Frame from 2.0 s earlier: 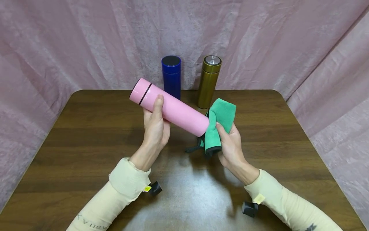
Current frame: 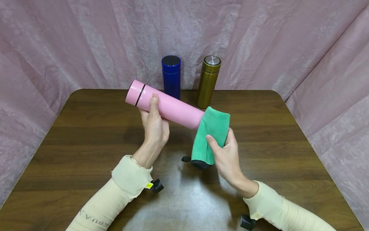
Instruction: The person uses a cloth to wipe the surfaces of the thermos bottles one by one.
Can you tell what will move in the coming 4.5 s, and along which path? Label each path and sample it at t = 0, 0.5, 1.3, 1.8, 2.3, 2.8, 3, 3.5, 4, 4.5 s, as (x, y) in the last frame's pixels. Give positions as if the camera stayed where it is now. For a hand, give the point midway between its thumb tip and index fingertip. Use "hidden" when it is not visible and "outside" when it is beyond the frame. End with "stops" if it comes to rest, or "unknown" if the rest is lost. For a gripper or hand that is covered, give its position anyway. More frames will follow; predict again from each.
pink thermos bottle: (166, 106) (169, 108) (168, 108) (167, 107) (164, 105) (163, 104) (165, 108) (145, 107) (135, 90) (139, 86)
green cloth with black trim: (209, 137) (220, 123) (215, 122) (207, 131) (205, 137) (209, 140) (210, 139) (224, 136) (235, 135) (241, 137)
left hand: (150, 92) (155, 94) (154, 94) (151, 94) (147, 93) (152, 93) (158, 96) (143, 93) (135, 77) (138, 72)
right hand: (209, 131) (218, 118) (210, 116) (203, 124) (202, 130) (204, 135) (206, 132) (219, 128) (230, 129) (236, 130)

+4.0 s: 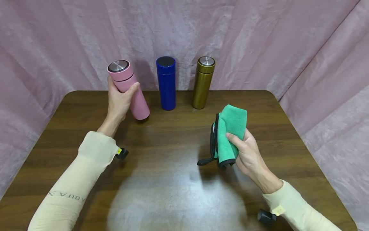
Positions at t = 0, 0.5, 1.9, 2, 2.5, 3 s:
green cloth with black trim: (229, 135) (236, 136) (201, 125) (193, 127) (176, 132) (183, 132)
left hand: (129, 78) (133, 73) (129, 78) (127, 82) (115, 94) (111, 98)
right hand: (225, 128) (231, 130) (200, 121) (193, 122) (178, 125) (185, 126)

